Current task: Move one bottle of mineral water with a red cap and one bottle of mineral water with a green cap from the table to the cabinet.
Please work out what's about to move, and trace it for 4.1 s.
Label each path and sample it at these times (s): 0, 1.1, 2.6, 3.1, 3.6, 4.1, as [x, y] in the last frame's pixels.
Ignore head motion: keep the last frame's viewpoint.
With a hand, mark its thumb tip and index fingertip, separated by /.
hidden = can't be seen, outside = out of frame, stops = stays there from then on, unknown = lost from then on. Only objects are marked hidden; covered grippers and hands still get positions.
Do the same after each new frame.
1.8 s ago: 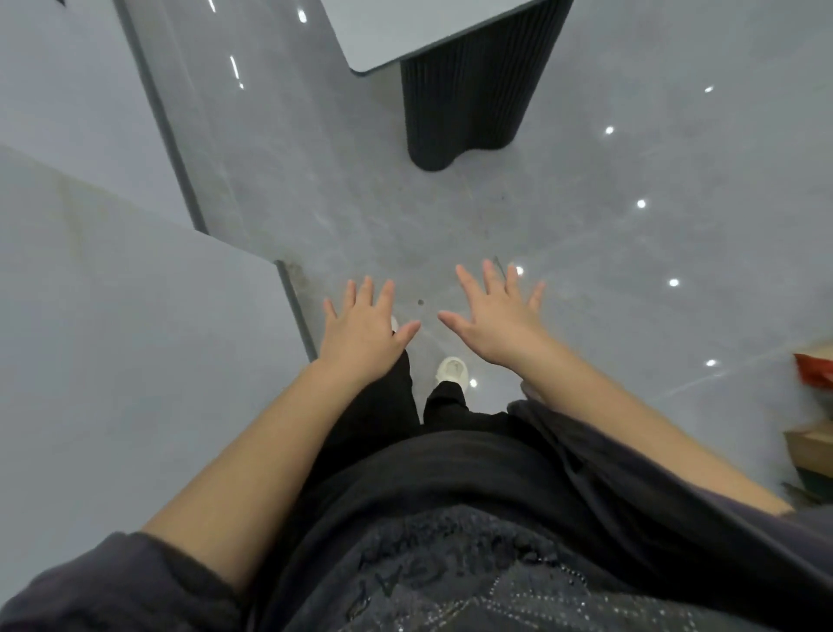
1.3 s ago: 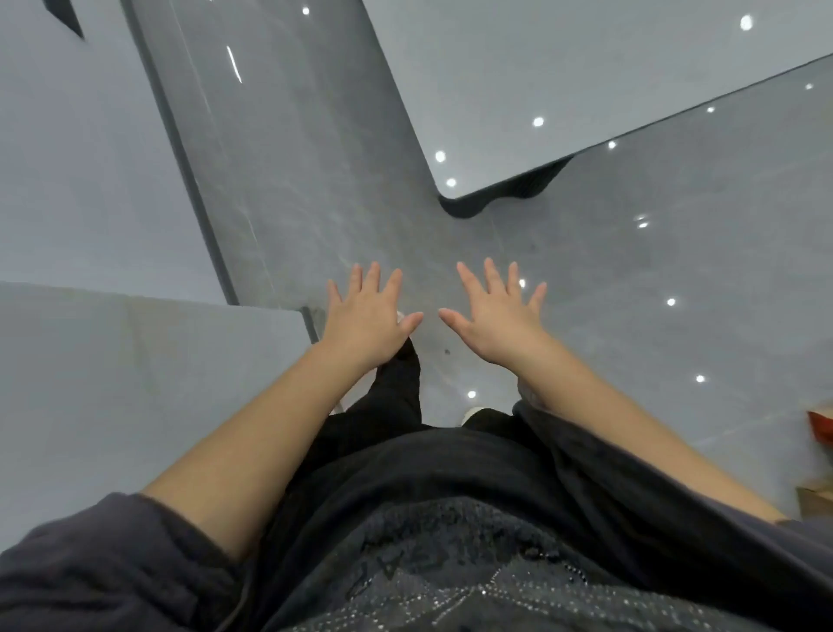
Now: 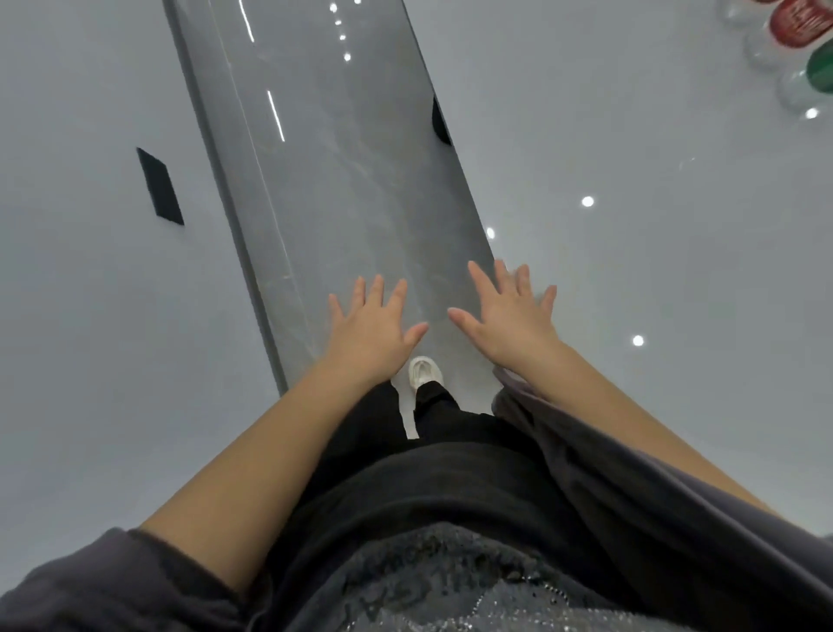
red-capped water bottle: [745, 9] [745, 9] [660, 123] [541, 217] [363, 349] outside
green-capped water bottle: [812, 78] [812, 78] [695, 151] [470, 245] [212, 353] outside
left hand: [422, 317]/[398, 274] [669, 58]/outside [650, 73]/[688, 54] [498, 161]/[536, 161] [287, 258]/[333, 276] [51, 553]/outside
right hand: [452, 303]/[476, 256] [714, 96]/[774, 119] [651, 100]/[665, 124] [460, 191]/[469, 202] [262, 283]/[250, 318] [15, 575]/outside

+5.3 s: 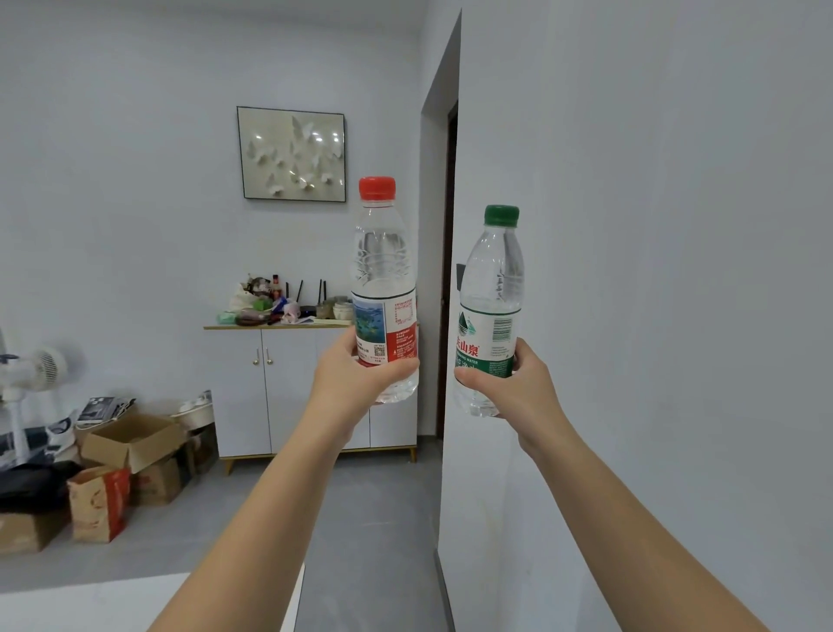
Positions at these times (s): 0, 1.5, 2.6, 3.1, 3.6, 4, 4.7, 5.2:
red-capped water bottle: [385, 289] [385, 283] [363, 275] [377, 273] [385, 276] [389, 284] [396, 299] [398, 300]
green-capped water bottle: [491, 310] [436, 290] [395, 278] [408, 275] [413, 280] [409, 284] [411, 298] [413, 299]
left hand: [419, 363]/[394, 326] [404, 315]/[388, 301] [373, 297]/[364, 289] [386, 293]/[377, 286] [393, 294]/[386, 288] [395, 299]/[388, 294] [402, 314]/[396, 310] [403, 314]/[396, 311]
right hand: [456, 371]/[480, 337] [420, 321]/[433, 304] [384, 299]/[393, 287] [398, 293]/[406, 284] [405, 296]/[412, 289] [402, 300]/[410, 293] [406, 313]/[412, 307] [407, 314]/[414, 309]

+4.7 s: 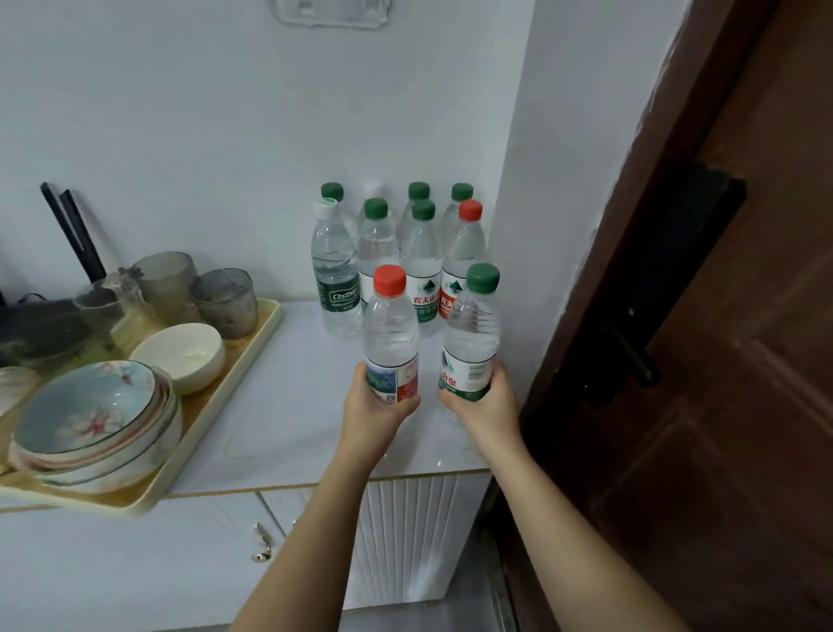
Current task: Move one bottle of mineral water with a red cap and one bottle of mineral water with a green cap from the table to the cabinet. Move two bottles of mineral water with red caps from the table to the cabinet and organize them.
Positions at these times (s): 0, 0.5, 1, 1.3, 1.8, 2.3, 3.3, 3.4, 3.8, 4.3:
red-capped water bottle: [391, 341] [402, 323] [421, 292] [423, 289] [423, 292] [422, 291] hidden hidden hidden hidden
green-capped water bottle: [471, 339] [475, 322] [468, 292] [471, 289] [473, 291] [471, 291] hidden hidden hidden hidden
left hand: [418, 403]/[391, 372] [423, 383]/[392, 356] [435, 349]/[415, 316] [436, 345]/[417, 315] [434, 352]/[408, 324] [410, 404]/[362, 369] outside outside outside unknown
right hand: [438, 394]/[467, 364] [442, 377]/[473, 348] [444, 345]/[460, 320] [447, 343]/[459, 319] [448, 348]/[464, 319] [439, 402]/[456, 352] outside outside outside unknown

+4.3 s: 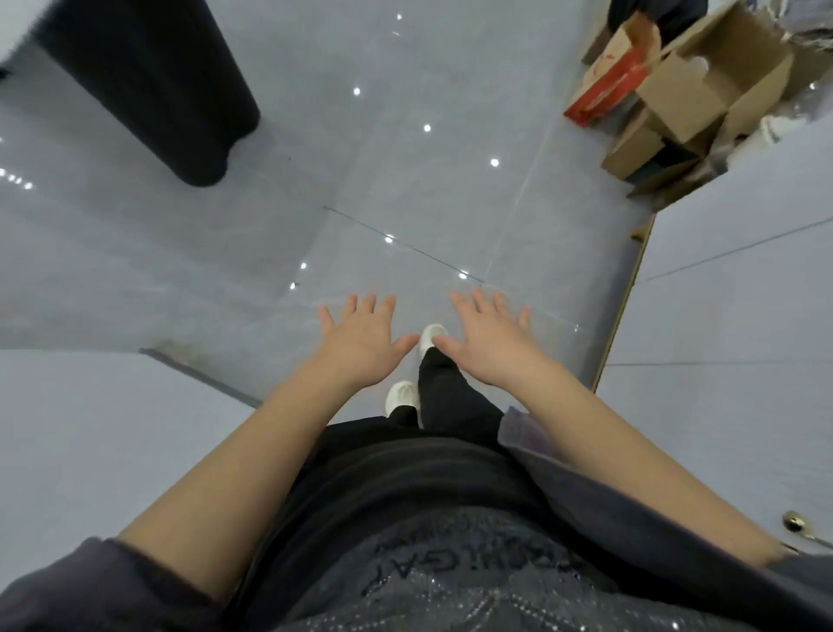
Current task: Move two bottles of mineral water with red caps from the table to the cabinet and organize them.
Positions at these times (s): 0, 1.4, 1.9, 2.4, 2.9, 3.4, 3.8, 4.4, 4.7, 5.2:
left hand: [414, 328]/[390, 291] outside outside outside outside outside outside outside outside outside
right hand: [435, 332]/[454, 288] outside outside outside outside outside outside outside outside outside

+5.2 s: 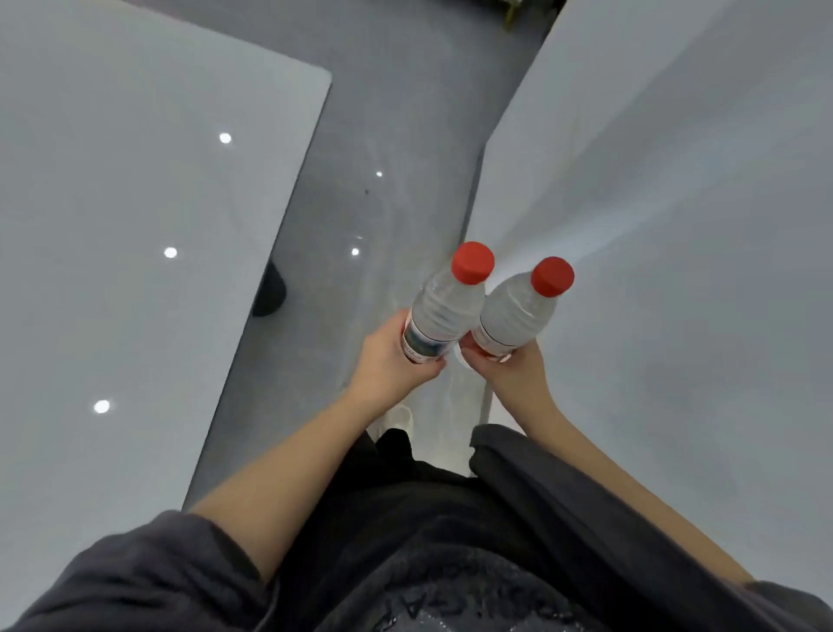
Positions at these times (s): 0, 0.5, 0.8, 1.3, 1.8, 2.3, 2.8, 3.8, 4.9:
red-capped water bottle: [445, 306] outside hidden hidden hidden hidden outside outside outside
red-capped water bottle: [518, 310] [832, 8] hidden hidden hidden outside outside outside outside
left hand: [443, 360]/[426, 333] [608, 106]/[593, 17] outside unknown
right hand: [462, 344]/[479, 322] [642, 118]/[728, 71] outside unknown

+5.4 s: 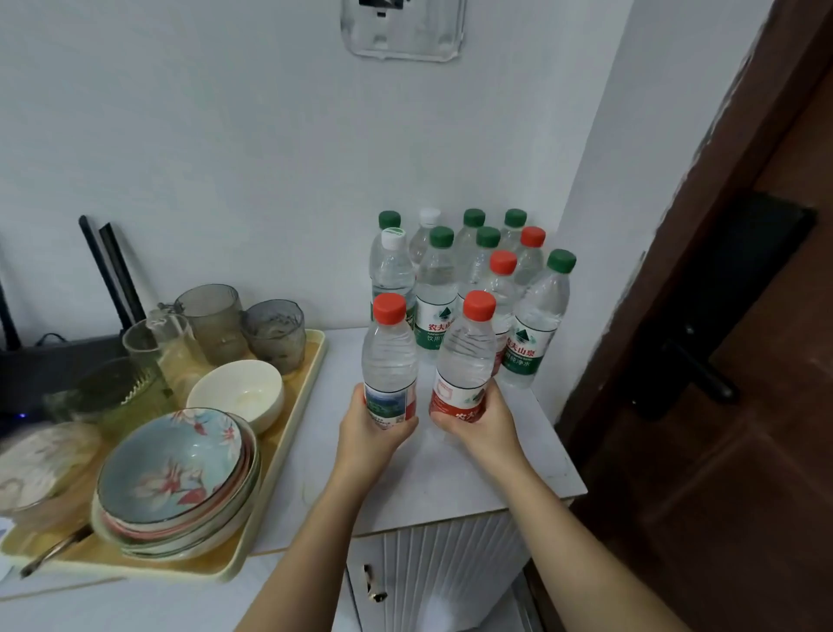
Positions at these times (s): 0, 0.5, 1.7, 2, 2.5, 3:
red-capped water bottle: [496, 302] [496, 302] [491, 316] stops
green-capped water bottle: [538, 318] [538, 318] [536, 313] [537, 313] [533, 336] [533, 336]
red-capped water bottle: [389, 364] [394, 354] [398, 317] [397, 317] [400, 333] [400, 333]
red-capped water bottle: [465, 361] [459, 351] [445, 318] stops
left hand: [415, 421]/[389, 390] [416, 415]/[390, 385] [440, 366]/[384, 319] [438, 364]/[371, 320] [467, 219]/[435, 181] [470, 237]/[448, 218]
right hand: [432, 419]/[459, 371] [437, 409]/[473, 373] [462, 360]/[549, 332] [467, 364]/[553, 332] [512, 260]/[541, 223] [505, 266]/[530, 234]

